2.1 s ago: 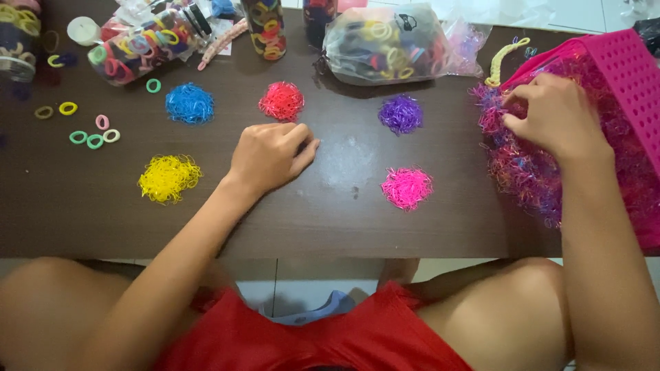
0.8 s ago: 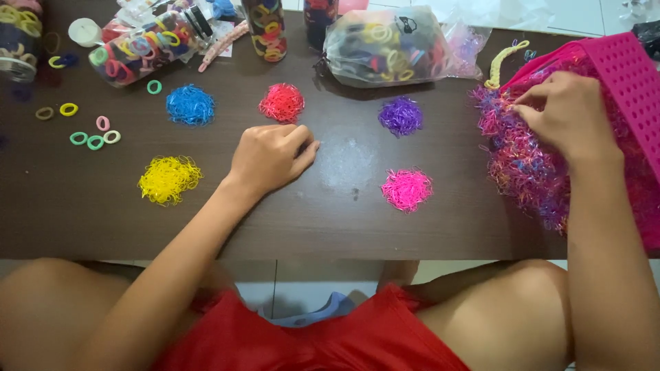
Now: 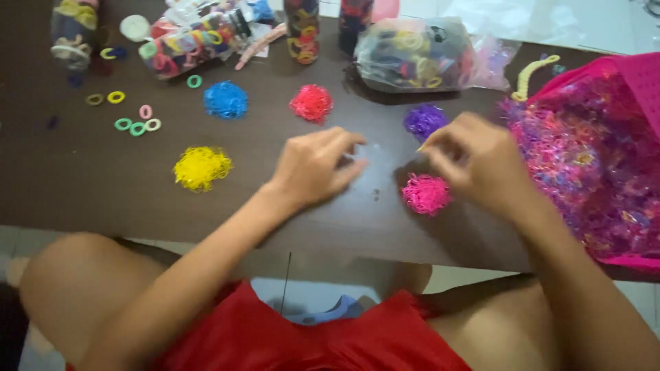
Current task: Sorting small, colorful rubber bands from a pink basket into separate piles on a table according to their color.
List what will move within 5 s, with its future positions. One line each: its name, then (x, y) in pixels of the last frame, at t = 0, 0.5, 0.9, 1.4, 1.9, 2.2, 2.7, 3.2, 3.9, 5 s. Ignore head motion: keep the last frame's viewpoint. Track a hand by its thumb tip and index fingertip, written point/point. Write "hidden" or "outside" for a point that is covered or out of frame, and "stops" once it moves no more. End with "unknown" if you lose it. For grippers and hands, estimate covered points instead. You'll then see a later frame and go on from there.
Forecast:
small yellow rubber band: (421, 148) (370, 178) (293, 162) (217, 146) hidden hidden hidden hidden hidden hidden
small blue rubber band: hidden hidden hidden hidden hidden hidden hidden hidden (454, 128) (227, 83)
left hand: (361, 157)/(359, 142) (360, 176)/(365, 173) (220, 143)/(226, 138) (201, 154)/(213, 141) (231, 145)/(227, 142) (237, 151)/(218, 153) (277, 168)/(261, 159) (281, 173)/(264, 166) (289, 177)/(281, 161) (221, 83)/(218, 82)
right hand: (435, 155)/(432, 147) (380, 185)/(377, 176) (401, 167)/(400, 158) (406, 169)/(403, 158) (430, 149)/(428, 137) (542, 100)/(530, 91) (511, 134)/(512, 121) (514, 130)/(515, 126) (463, 123)/(459, 119) (379, 196)/(374, 182)

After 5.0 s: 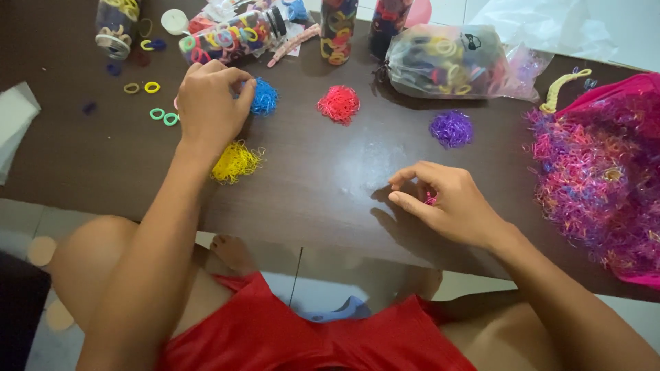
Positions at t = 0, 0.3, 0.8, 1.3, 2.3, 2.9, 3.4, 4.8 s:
left hand: (248, 81)/(246, 80) (265, 90)/(262, 82) (328, 184)/(340, 151) stops
right hand: (398, 200)/(394, 185) (446, 165)/(444, 153) (548, 135)/(547, 125) (553, 149)/(549, 139) (543, 150)/(551, 125) (531, 156)/(528, 139) (549, 143)/(548, 123) (553, 156)/(549, 138)

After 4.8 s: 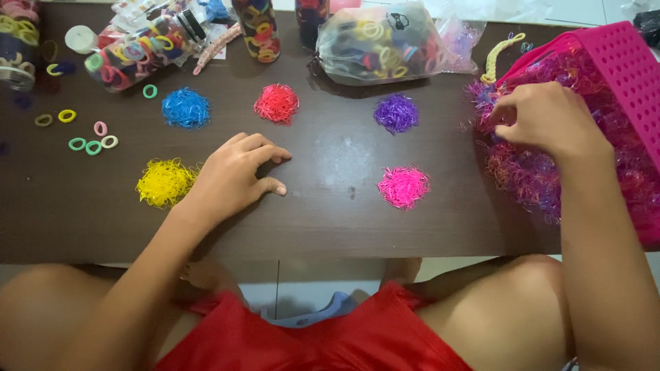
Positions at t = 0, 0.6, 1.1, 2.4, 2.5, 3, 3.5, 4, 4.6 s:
small red rubber band: hidden hidden hidden (496, 98) (496, 99) (498, 98) (501, 93) (386, 143) (352, 178)
left hand: (280, 191)/(287, 157) (280, 190)/(287, 157) (279, 191)/(288, 158) (280, 191)/(288, 158) (280, 191)/(289, 159) (283, 192)/(290, 160) (280, 192)/(287, 159) (344, 189)/(341, 163) (343, 177)/(344, 178)
right hand: (505, 131)/(500, 113) (494, 125)/(488, 113) (491, 109)/(496, 102) (511, 102)/(511, 98) (504, 102)/(505, 98) (504, 105)/(508, 100) (510, 100)/(515, 89) (390, 150)/(392, 136) (362, 183)/(360, 170)

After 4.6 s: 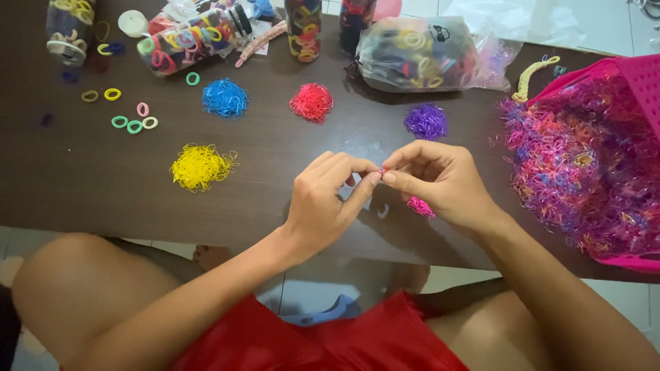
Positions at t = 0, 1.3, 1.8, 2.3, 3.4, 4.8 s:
small purple rubber band: hidden (482, 128) (397, 169) (392, 165) hidden hidden
left hand: (376, 170)/(377, 172) (317, 117)/(319, 107) (390, 167)/(392, 166) (387, 161)/(386, 164) (380, 188)/(378, 163) (379, 190)/(378, 166)
right hand: (389, 180)/(388, 167) (487, 135)/(487, 125) (404, 176)/(401, 166) (400, 174)/(397, 163) (462, 126)/(462, 114) (456, 166)/(443, 159)

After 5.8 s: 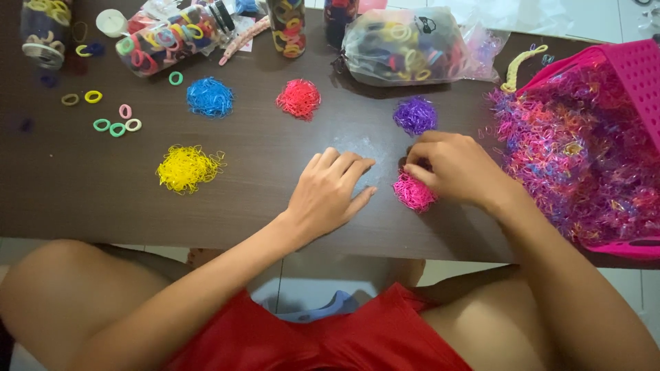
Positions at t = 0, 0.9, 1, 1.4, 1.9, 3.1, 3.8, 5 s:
small pink rubber band: hidden (424, 145) (422, 144) (419, 165) hidden hidden hidden hidden
right hand: (410, 172)/(415, 169) (434, 147)/(432, 141) (431, 149)/(430, 142) (429, 167)/(432, 163) (446, 161)/(443, 154) (430, 156)/(413, 161) (416, 175)/(442, 136) (400, 176)/(403, 176)

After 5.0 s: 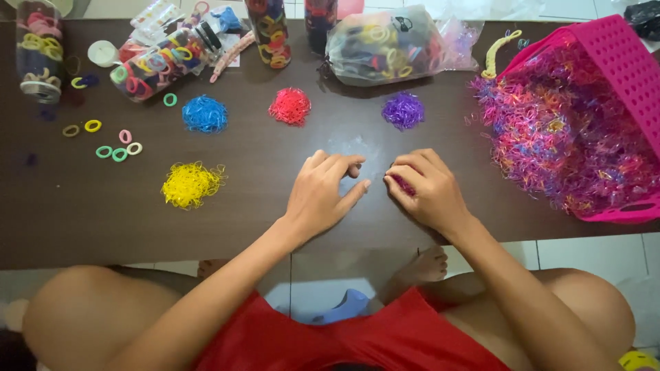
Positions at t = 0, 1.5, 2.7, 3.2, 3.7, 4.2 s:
pile of yellow rubber bands: (192, 183) (205, 178) (193, 189) stops
tiny thin rubber band: hidden hidden hidden hidden (498, 121) (455, 125)
left hand: (366, 181)/(364, 161) (229, 167)/(206, 159) (331, 200)/(329, 182) (328, 199)/(327, 183) stops
right hand: (389, 174)/(391, 174) (393, 138)/(399, 134) (516, 126)/(509, 116) (493, 139)/(507, 133) (504, 128)/(506, 124) (465, 126)/(461, 120)

